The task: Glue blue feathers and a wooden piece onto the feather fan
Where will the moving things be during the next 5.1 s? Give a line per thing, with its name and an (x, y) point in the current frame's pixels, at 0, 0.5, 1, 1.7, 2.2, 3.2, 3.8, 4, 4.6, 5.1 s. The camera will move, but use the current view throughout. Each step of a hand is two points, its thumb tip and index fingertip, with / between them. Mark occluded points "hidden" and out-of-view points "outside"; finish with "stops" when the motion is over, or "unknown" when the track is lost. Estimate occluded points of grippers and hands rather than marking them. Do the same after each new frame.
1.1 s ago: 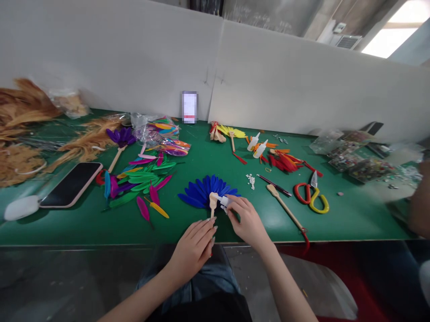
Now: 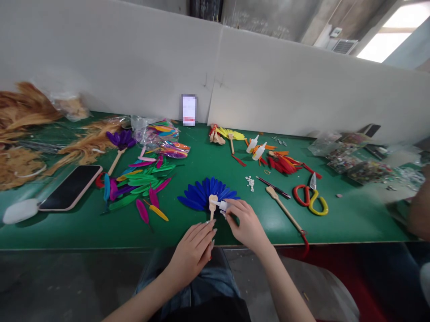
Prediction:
small white glue bottle: (224, 206) (227, 206) (227, 204) (225, 206) (227, 206) (228, 206) (223, 205) (233, 197) (235, 184) (225, 178)
left hand: (208, 242)/(219, 232) (209, 242)/(219, 232) (209, 243)/(220, 232) (209, 243)/(219, 232) (208, 242)/(219, 232) (209, 242)/(220, 232) (208, 243)/(219, 232) (208, 243)/(219, 232) (213, 191)/(214, 178) (233, 171)/(232, 165)
right hand: (230, 213)/(227, 217) (232, 213)/(229, 217) (232, 212)/(229, 216) (231, 213)/(227, 216) (233, 213)/(229, 216) (233, 212)/(230, 216) (230, 212)/(226, 216) (238, 207)/(235, 212) (244, 187)/(242, 194) (236, 178)/(234, 184)

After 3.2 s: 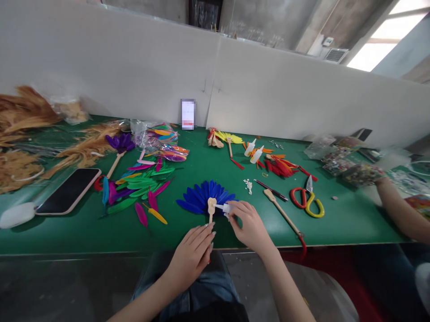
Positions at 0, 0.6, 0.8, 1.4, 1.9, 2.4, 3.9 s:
small white glue bottle: (226, 208) (222, 208) (232, 199) (233, 186) (223, 181) (208, 156) (209, 161)
left hand: (208, 245)/(219, 235) (207, 246)/(218, 235) (207, 246)/(218, 235) (212, 194)/(213, 181) (231, 174)/(231, 168) (216, 159)/(210, 155) (219, 214)/(221, 201)
right hand: (232, 215)/(228, 218) (229, 215)/(225, 218) (236, 209)/(234, 214) (243, 189)/(241, 197) (235, 181)/(233, 186) (243, 197)/(237, 202) (229, 203)/(222, 206)

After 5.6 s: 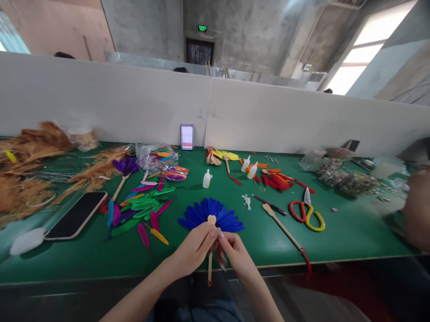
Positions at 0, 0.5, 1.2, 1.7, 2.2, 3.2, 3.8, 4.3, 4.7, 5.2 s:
left hand: (215, 231)/(212, 247) (222, 231)/(217, 246) (218, 224)/(212, 241) (209, 215)/(204, 236) (210, 214)/(199, 227) (211, 210)/(201, 219) (205, 216)/(196, 225) stops
right hand: (217, 233)/(215, 254) (221, 232)/(219, 253) (216, 227)/(216, 249) (228, 224)/(224, 239) (234, 235)/(232, 250) (244, 244)/(240, 258) (239, 237)/(237, 252) (236, 235)/(230, 248) stops

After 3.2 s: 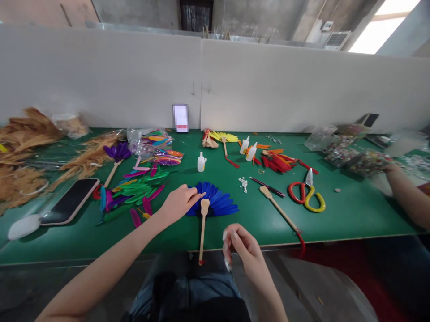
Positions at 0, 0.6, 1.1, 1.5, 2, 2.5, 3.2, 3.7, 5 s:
left hand: (202, 194)/(192, 203) (196, 201)/(187, 209) (195, 201)/(184, 210) (195, 200)/(184, 210) (195, 199)/(185, 209) stops
right hand: (231, 229)/(227, 242) (225, 222)/(222, 237) (221, 221)/(214, 233) (219, 221)/(214, 234) (219, 223)/(216, 235) (221, 223)/(217, 237) (221, 223)/(218, 238) (219, 222)/(216, 238) (218, 222)/(213, 230)

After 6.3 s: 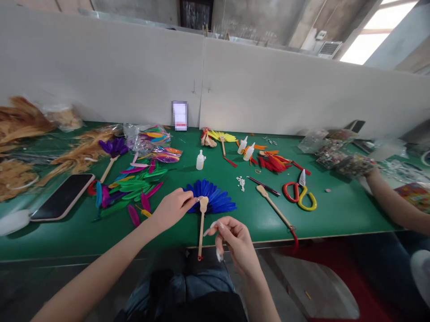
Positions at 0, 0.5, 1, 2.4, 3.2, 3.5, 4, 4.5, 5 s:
left hand: (197, 197)/(189, 207) (197, 197)/(190, 207) (197, 198)/(190, 207) (201, 196)/(188, 208) (217, 200)/(211, 223) (217, 202)/(209, 221) (215, 197)/(208, 217) (207, 189)/(195, 203) (211, 188)/(196, 194)
right hand: (218, 222)/(214, 229) (223, 218)/(211, 232) (224, 214)/(209, 226) (222, 211)/(220, 230) (222, 194)/(216, 220) (222, 194)/(218, 218) (221, 195)/(216, 209) (208, 218)/(207, 231) (190, 235)/(189, 243)

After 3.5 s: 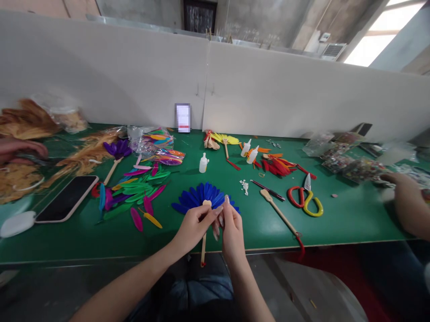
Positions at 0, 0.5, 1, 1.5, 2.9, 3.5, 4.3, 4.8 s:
left hand: (221, 208)/(213, 227) (219, 202)/(212, 222) (211, 193)/(198, 207) (215, 192)/(200, 198) (220, 200)/(213, 212) (217, 204)/(213, 214) (213, 197)/(206, 204) (215, 203)/(206, 209)
right hand: (227, 199)/(222, 223) (226, 200)/(220, 215) (212, 223)/(210, 236) (193, 240)/(192, 249) (225, 200)/(218, 215) (223, 201)/(216, 215) (202, 234)/(203, 252) (190, 242)/(192, 258)

